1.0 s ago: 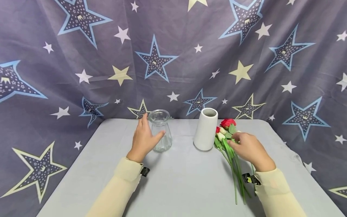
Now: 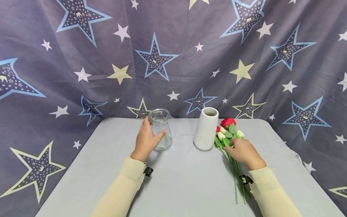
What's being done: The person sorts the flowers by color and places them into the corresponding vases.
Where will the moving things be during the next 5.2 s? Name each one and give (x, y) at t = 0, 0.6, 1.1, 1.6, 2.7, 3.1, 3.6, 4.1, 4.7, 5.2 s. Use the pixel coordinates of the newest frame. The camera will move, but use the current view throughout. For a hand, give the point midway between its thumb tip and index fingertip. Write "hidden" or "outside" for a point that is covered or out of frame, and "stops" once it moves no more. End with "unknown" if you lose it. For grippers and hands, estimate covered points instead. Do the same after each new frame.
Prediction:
white tulip: (226, 148) (226, 147) (226, 147) (227, 147) (231, 138) (232, 133) (231, 128) (228, 124) (227, 120) (225, 116)
right hand: (222, 146) (221, 149) (226, 151) (228, 151) (228, 141) (230, 138) (230, 133) (227, 128) (224, 123) (223, 117)

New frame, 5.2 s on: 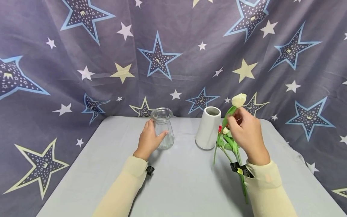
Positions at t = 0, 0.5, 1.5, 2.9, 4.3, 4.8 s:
white tulip: (228, 116) (225, 116) (219, 110) (206, 105) (193, 109) (184, 106)
right hand: (225, 116) (225, 117) (221, 109) (208, 106) (191, 111) (183, 107)

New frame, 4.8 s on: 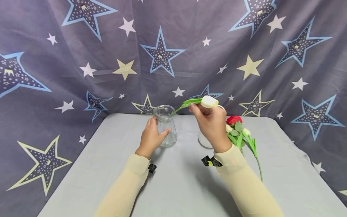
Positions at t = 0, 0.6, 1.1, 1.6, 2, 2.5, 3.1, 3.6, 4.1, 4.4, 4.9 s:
white tulip: (187, 104) (181, 107) (177, 108) (176, 110) (172, 112) (166, 115) (160, 116) (157, 115) stops
right hand: (187, 105) (180, 109) (176, 110) (174, 113) (170, 115) (164, 115) (158, 118) (155, 118) (154, 120) (155, 121) (163, 122)

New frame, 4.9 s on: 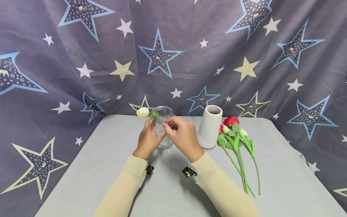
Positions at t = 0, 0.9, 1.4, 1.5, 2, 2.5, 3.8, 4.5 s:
right hand: (160, 123) (174, 131) (178, 135) (178, 137) (182, 139) (191, 136) (213, 135) (221, 130)

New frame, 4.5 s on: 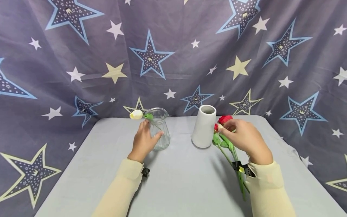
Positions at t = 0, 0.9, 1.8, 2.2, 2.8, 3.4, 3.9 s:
right hand: (215, 129) (220, 132) (227, 138) (228, 139) (228, 143) stops

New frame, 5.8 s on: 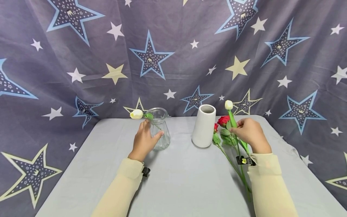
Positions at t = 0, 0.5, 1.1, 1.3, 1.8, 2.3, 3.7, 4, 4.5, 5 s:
white tulip: (234, 124) (237, 120) (238, 118) (238, 117) (235, 116) (231, 110) (217, 102) (212, 100) (205, 95) (197, 97)
right hand: (227, 130) (229, 124) (230, 123) (230, 122) (228, 119) (225, 113) (216, 104) (212, 100) (206, 96) (197, 98)

